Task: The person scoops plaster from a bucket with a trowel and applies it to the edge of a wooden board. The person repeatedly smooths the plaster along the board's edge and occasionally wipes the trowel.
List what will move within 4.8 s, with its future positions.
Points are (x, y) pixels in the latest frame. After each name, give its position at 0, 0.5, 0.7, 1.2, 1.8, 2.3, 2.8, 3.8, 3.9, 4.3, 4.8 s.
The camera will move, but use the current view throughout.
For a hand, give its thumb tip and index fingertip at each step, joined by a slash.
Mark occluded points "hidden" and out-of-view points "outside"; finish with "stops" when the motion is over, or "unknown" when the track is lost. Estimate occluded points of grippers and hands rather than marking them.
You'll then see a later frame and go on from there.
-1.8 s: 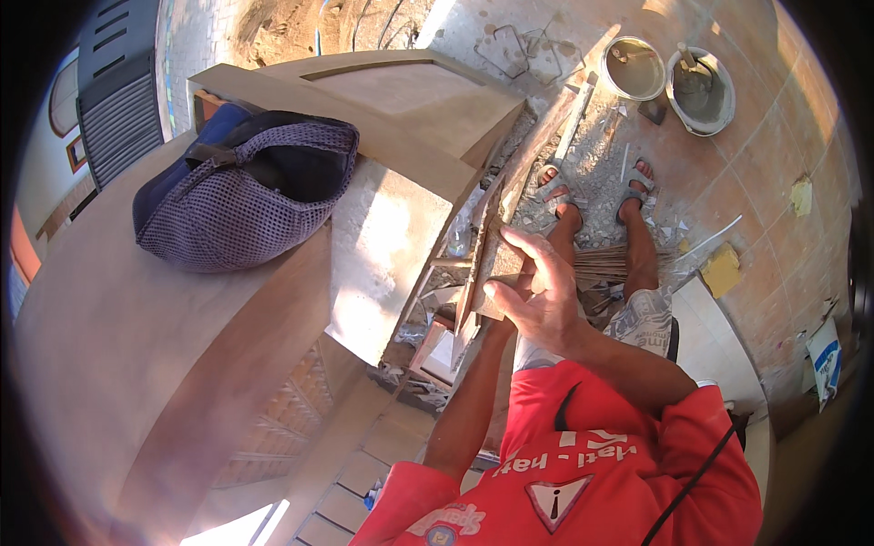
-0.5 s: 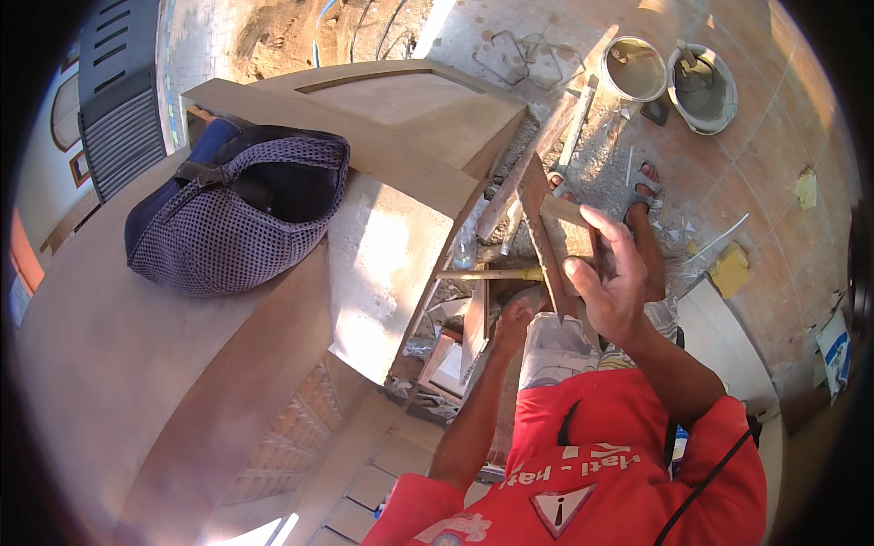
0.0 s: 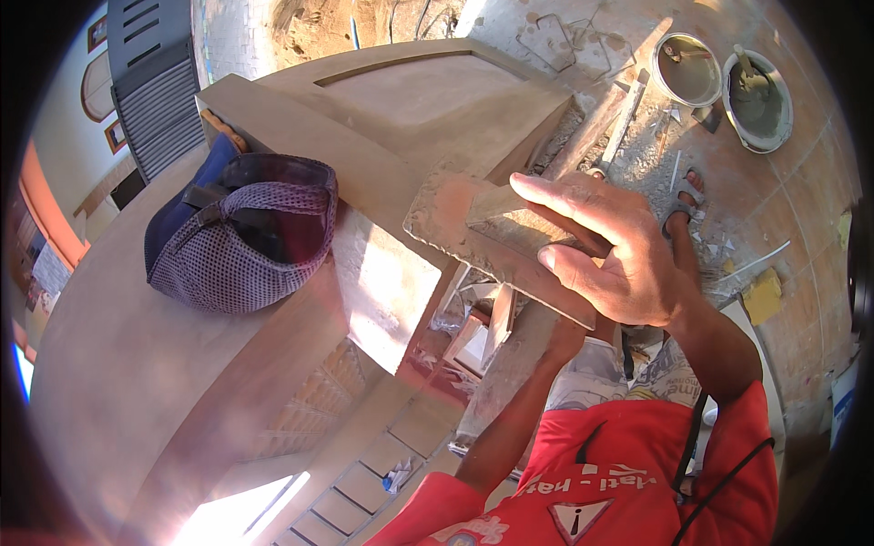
wooden plastering trowel: (503, 240) (499, 229) (502, 221) (510, 227) (534, 212) (538, 240) (521, 234) (513, 239) (495, 243) (489, 246) (482, 205)
left hand: (586, 314)/(582, 302) (593, 314)/(590, 303) (599, 309)/(591, 293) (597, 306)/(593, 296) (600, 300)/(594, 291) (600, 296)/(594, 284) (599, 287)/(593, 275) (599, 281)/(594, 271) stops
right hand: (559, 248)/(524, 181) (560, 232)/(520, 167) (547, 221)/(510, 164) (563, 229)/(525, 173) (578, 228)/(552, 167) (589, 248)/(560, 186) (574, 242)/(542, 184) (566, 241)/(524, 178) (559, 245)/(513, 183) (555, 246)/(510, 183) (541, 212)/(501, 152)

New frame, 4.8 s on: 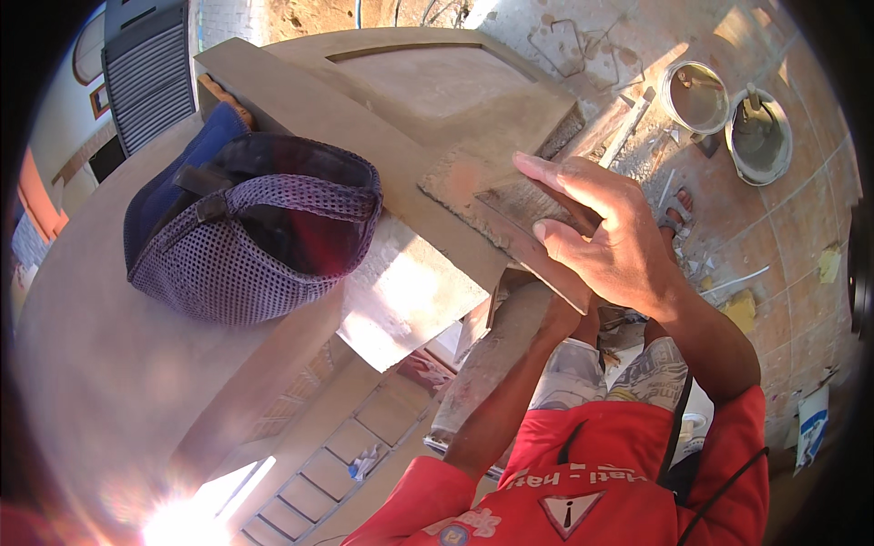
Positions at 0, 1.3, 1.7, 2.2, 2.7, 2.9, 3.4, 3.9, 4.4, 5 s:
wooden plastering trowel: (508, 221) (532, 220) (562, 206) (494, 332) (469, 359) (578, 315) (763, 228) (693, 97) (771, 152) (373, 330)
left hand: (589, 288)/(581, 280) (591, 290)/(588, 278) (594, 288)/(591, 273) (548, 292)/(547, 273) (534, 314)/(532, 301) (542, 305)/(539, 293) (633, 315)/(624, 300) (648, 327)/(641, 318) (664, 308)/(656, 299) (676, 296)/(671, 294)
right hand: (566, 234)/(534, 169) (577, 234)/(547, 170) (590, 209)/(575, 150) (507, 345)/(536, 287) (482, 364)/(496, 319) (599, 334)/(593, 291) (769, 221)/(765, 208) (691, 94)/(694, 94) (787, 173)/(764, 124) (375, 343)/(331, 340)

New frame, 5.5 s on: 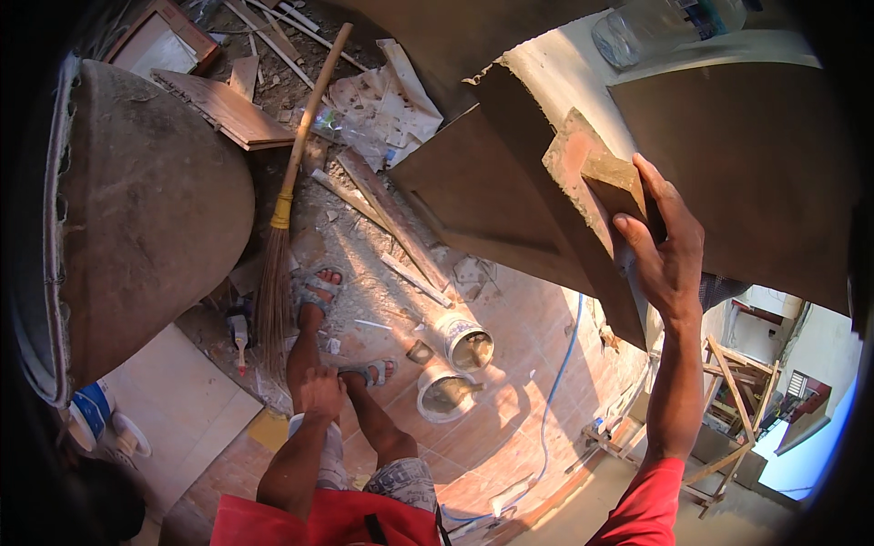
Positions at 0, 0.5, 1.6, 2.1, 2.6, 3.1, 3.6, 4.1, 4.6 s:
wooden plastering trowel: (598, 184) (594, 149) (498, 364) (425, 332) (480, 119) (464, 172) (482, 187) (511, 209) (524, 229)
left hand: (340, 382)/(333, 375) (340, 377)/(333, 371) (384, 370)/(387, 348) (419, 355)/(417, 308) (477, 156)/(481, 105) (463, 197)/(469, 157) (476, 207)/(482, 170) (502, 231)/(509, 195) (515, 247)/(529, 215)
right hand: (629, 220)/(640, 161) (624, 183)/(634, 127) (534, 379)/(501, 344) (428, 383)/(404, 376) (396, 406)/(391, 401) (405, 403)/(401, 396) (412, 405)/(407, 397) (415, 407)/(412, 400) (419, 408)/(415, 403)

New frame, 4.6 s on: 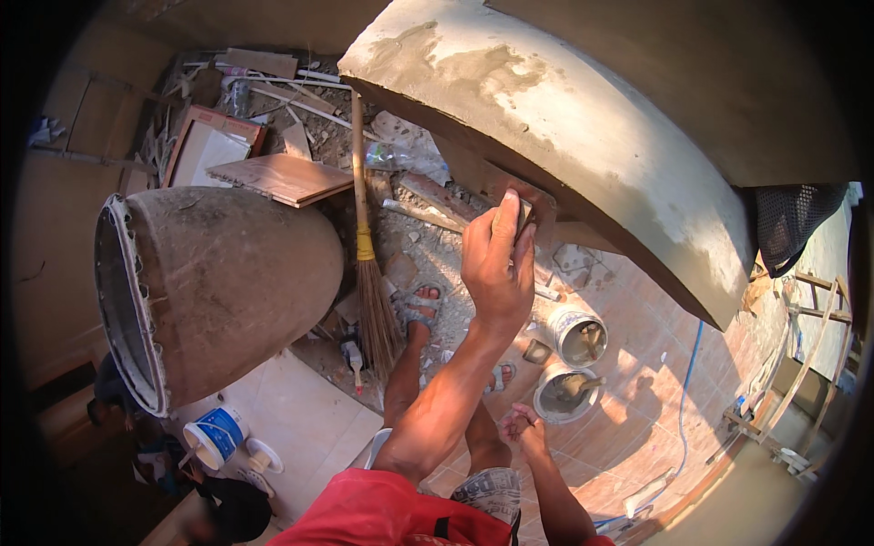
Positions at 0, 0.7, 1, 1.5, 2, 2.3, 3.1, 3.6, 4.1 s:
wooden plastering trowel: (519, 205) (573, 208) (563, 230) (583, 246) (604, 257) (609, 275) (640, 275) (640, 286) (636, 283)
left hand: (523, 228)/(510, 189) (571, 239)/(564, 199) (567, 261)/(562, 224) (586, 274)/(584, 240) (607, 280)/(610, 250) (606, 288)/(613, 261) (633, 297)/(650, 277) (631, 304)/(645, 284) (624, 302)/(638, 280)
right hand: (515, 412)/(513, 407) (525, 415)/(523, 410) (528, 419)/(525, 412) (534, 422)/(532, 414) (539, 422)/(536, 416) (541, 421)/(538, 415) (546, 424)/(542, 417) stops

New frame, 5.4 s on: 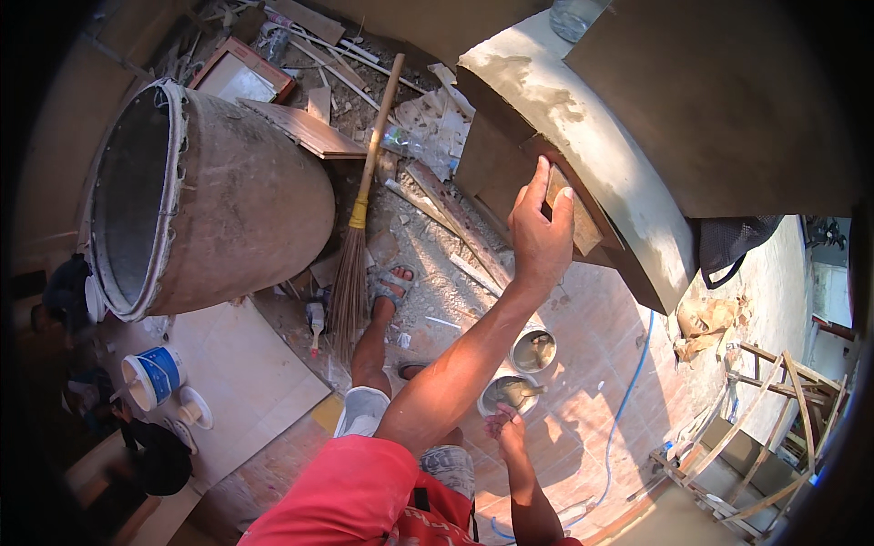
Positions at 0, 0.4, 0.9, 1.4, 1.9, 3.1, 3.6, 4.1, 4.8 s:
wooden plastering trowel: (574, 202) (547, 271) (528, 169) (558, 375) (490, 421) (495, 365) (498, 354) (542, 395) (491, 394)
left hand: (563, 195)/(537, 165) (544, 267)/(529, 238) (520, 155)/(500, 130) (554, 369)/(546, 349) (469, 422)/(484, 400) (450, 363)/(454, 355) (432, 359)/(443, 350) (430, 345)/(445, 334) (432, 333)/(445, 322)
right hand: (495, 413)/(496, 405) (500, 418)/(501, 411) (493, 417)/(493, 410) (502, 431)/(501, 424) (506, 427)/(478, 421) (507, 371)/(504, 357) (509, 359)/(509, 346) (550, 403)/(552, 394) (499, 397)/(498, 393)

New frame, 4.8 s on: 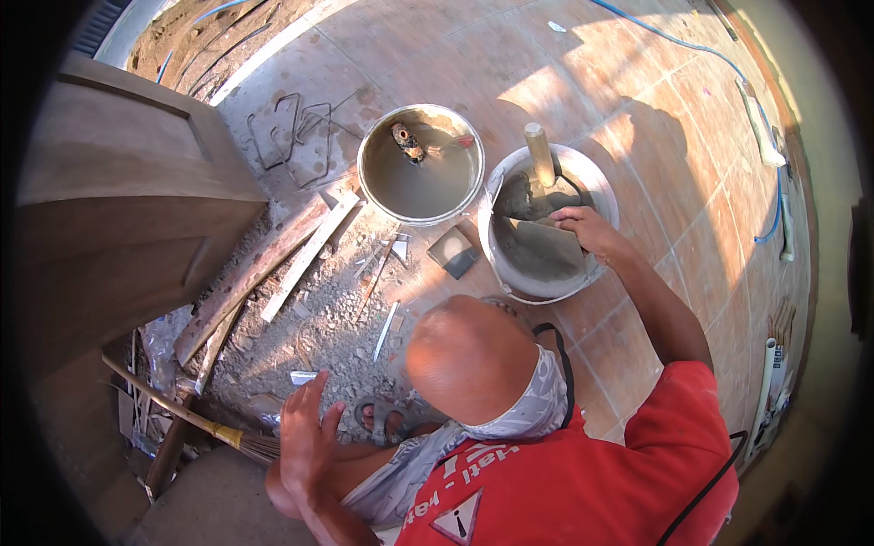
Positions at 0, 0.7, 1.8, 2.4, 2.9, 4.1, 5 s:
wooden plastering trowel: (549, 243) (545, 252) (470, 191) (53, 385) hidden hidden hidden
left hand: (338, 407)/(322, 374) (335, 406)/(320, 372) (371, 370)/(352, 337) (328, 398)/(318, 366) unknown
right hand: (557, 227)/(549, 225) (554, 237)/(545, 236) (449, 192)/(417, 186) (77, 429)/(40, 356) unknown

